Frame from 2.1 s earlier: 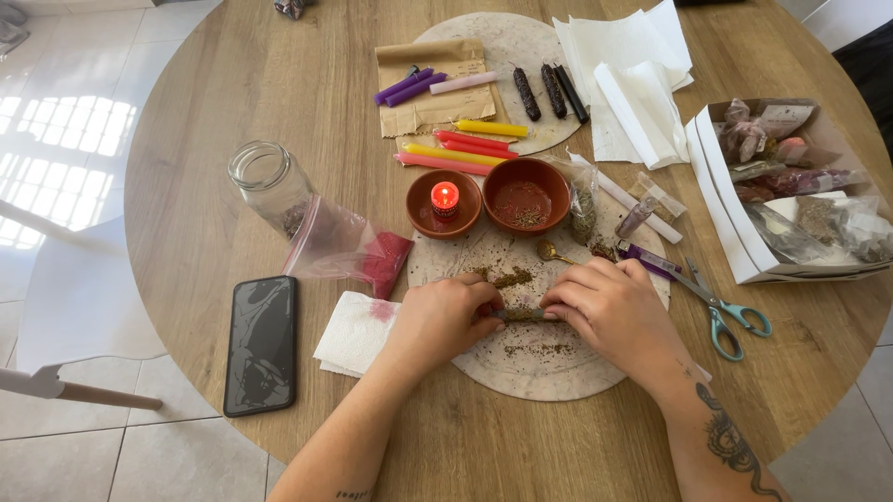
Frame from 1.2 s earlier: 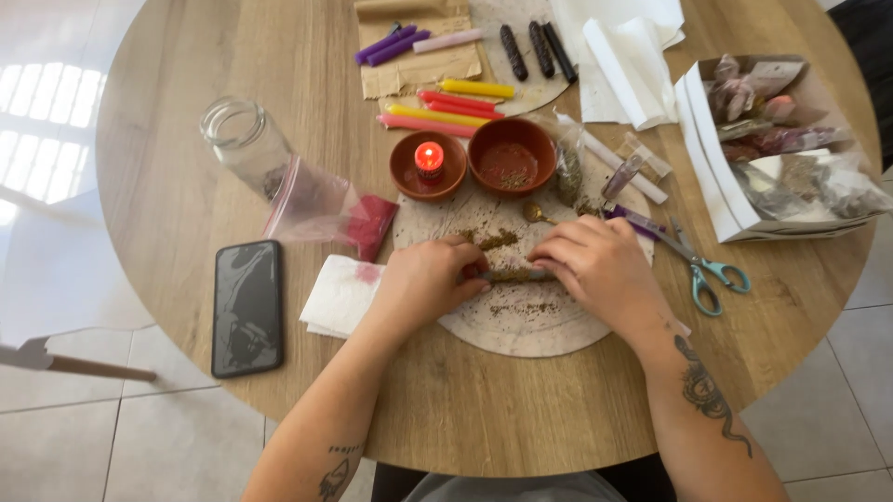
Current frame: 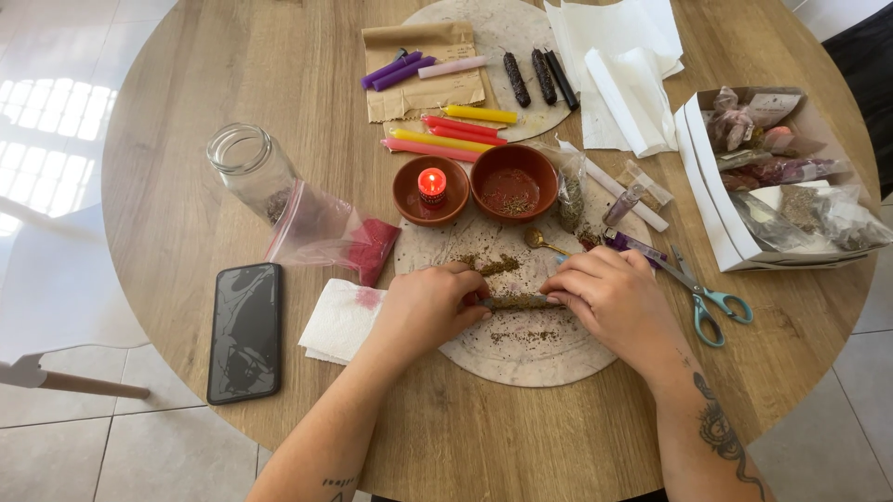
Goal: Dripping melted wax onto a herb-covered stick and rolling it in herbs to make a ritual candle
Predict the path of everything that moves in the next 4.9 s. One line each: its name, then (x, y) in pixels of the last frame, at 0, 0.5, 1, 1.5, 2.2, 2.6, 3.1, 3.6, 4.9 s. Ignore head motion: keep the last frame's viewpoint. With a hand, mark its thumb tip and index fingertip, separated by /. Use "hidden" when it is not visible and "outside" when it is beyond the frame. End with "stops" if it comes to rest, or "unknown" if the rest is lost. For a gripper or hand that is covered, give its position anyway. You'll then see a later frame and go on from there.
right hand: (546, 295)/(548, 288) (530, 274)/(529, 264) (512, 266)/(511, 262) (572, 291)/(573, 282) (571, 294)/(573, 285) (557, 292)/(557, 284) (542, 294)/(544, 288) (524, 296)/(528, 290) (568, 316)/(529, 307)

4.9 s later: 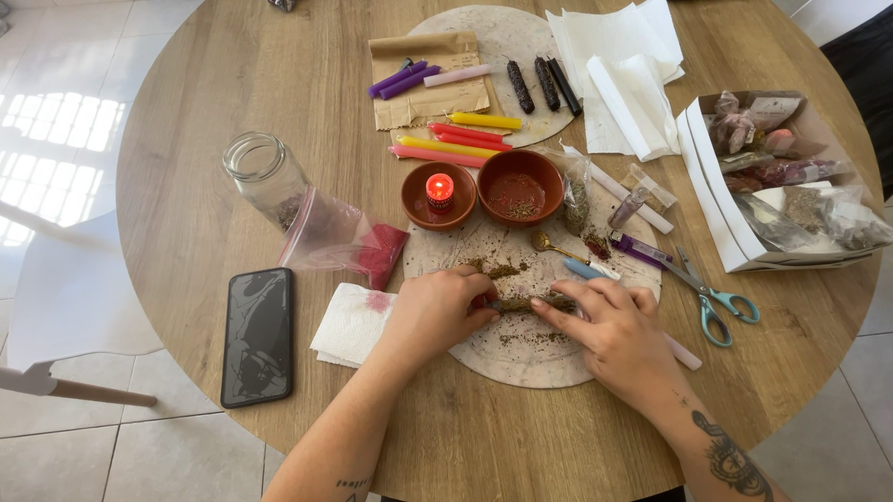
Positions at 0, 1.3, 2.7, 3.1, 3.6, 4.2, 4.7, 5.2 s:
right hand: (577, 316)/(538, 308) (598, 318)/(543, 303) (505, 275)/(505, 268) (504, 286)/(503, 284) (506, 290)/(506, 286) (516, 291)/(518, 287) (540, 305)/(516, 300) (542, 313)/(508, 306)

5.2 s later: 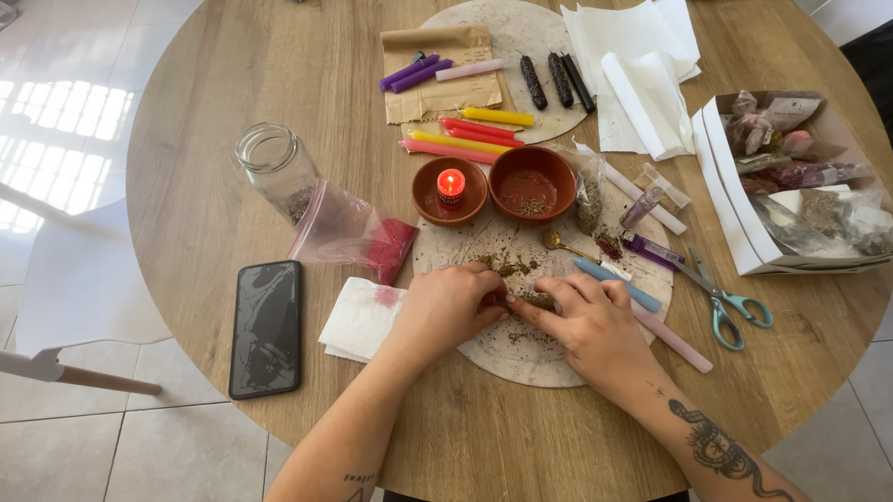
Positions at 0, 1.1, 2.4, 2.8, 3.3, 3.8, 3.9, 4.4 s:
right hand: (552, 312)/(518, 304) (570, 320)/(523, 300) (579, 329)/(525, 298) (583, 331)/(528, 298) (590, 336)/(541, 296) (601, 341)/(553, 296) (603, 341)/(553, 295) (580, 310)/(572, 285)

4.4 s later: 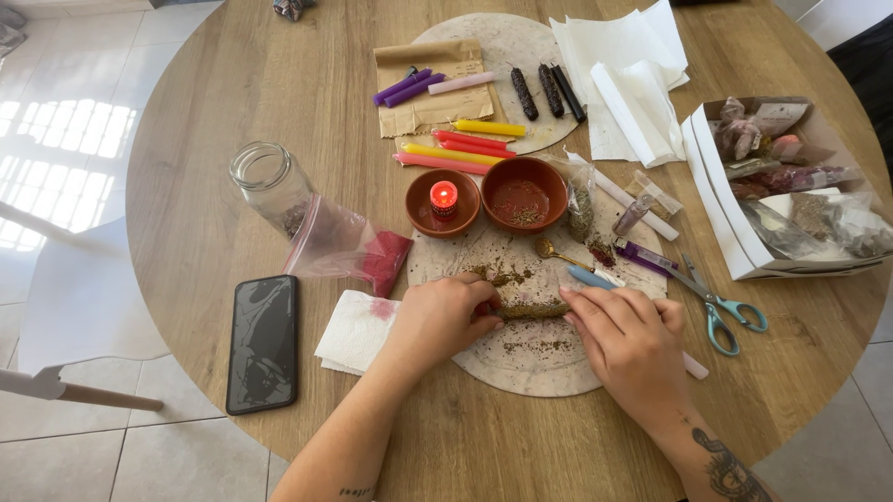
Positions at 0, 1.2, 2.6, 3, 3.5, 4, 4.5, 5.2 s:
right hand: (573, 317)/(564, 293) (597, 313)/(571, 292) (575, 294)/(573, 288) (592, 298)/(591, 295) (584, 300)/(586, 295) (582, 300)/(583, 295) (584, 305)/(584, 300) (583, 309)/(586, 302)

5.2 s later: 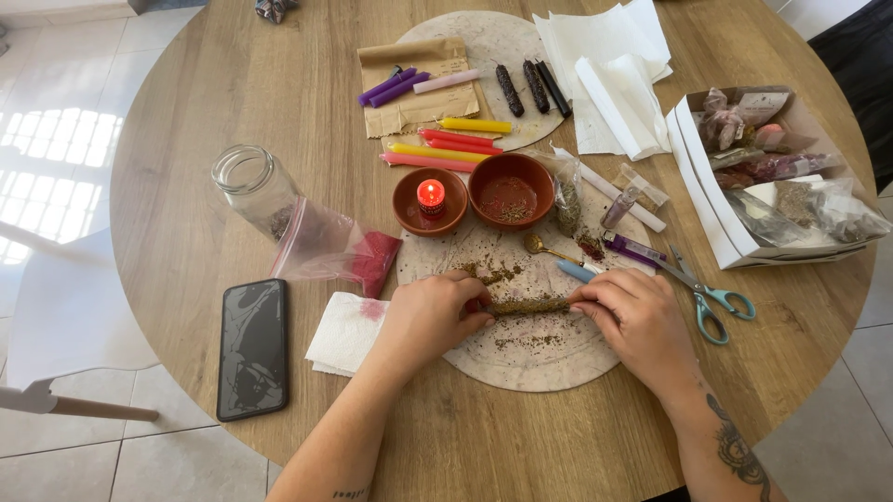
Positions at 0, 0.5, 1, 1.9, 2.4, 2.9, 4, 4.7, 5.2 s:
right hand: (573, 303)/(576, 296) (570, 302)/(558, 282) (579, 340)/(569, 296) (570, 346)/(564, 294) (570, 345)/(566, 291) (572, 345)/(571, 292) (568, 348)/(560, 302) (597, 316)/(607, 306) (622, 302)/(622, 292)

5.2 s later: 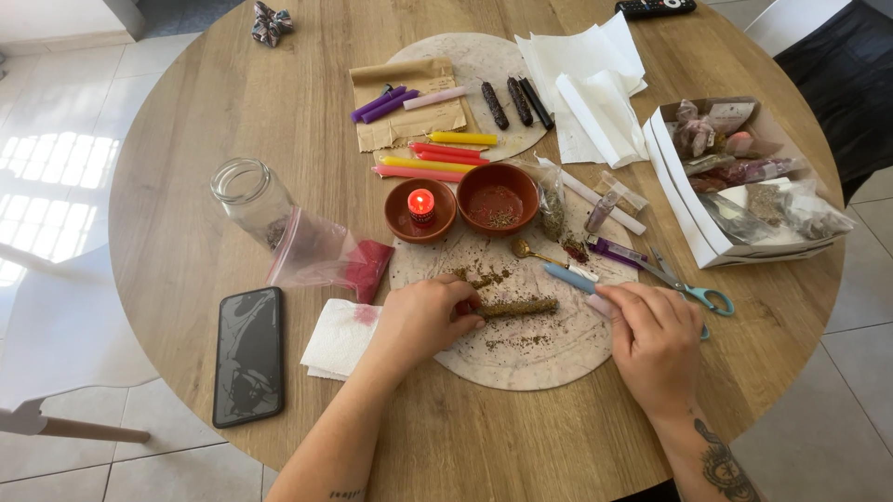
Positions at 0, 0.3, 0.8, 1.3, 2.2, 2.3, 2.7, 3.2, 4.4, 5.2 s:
pale pink candle: (600, 304) (600, 304) (600, 304) (600, 304) (624, 267) (576, 243) (456, 204) (434, 194) (432, 191) (602, 292)
right hand: (605, 302)/(605, 292) (618, 301)/(611, 297) (623, 302)/(628, 295) (647, 290)/(656, 295) (637, 294)/(643, 276) (603, 267)/(599, 249) (488, 222)/(490, 203) (466, 206)/(463, 188) (462, 206)/(467, 186) (603, 307)/(611, 290)

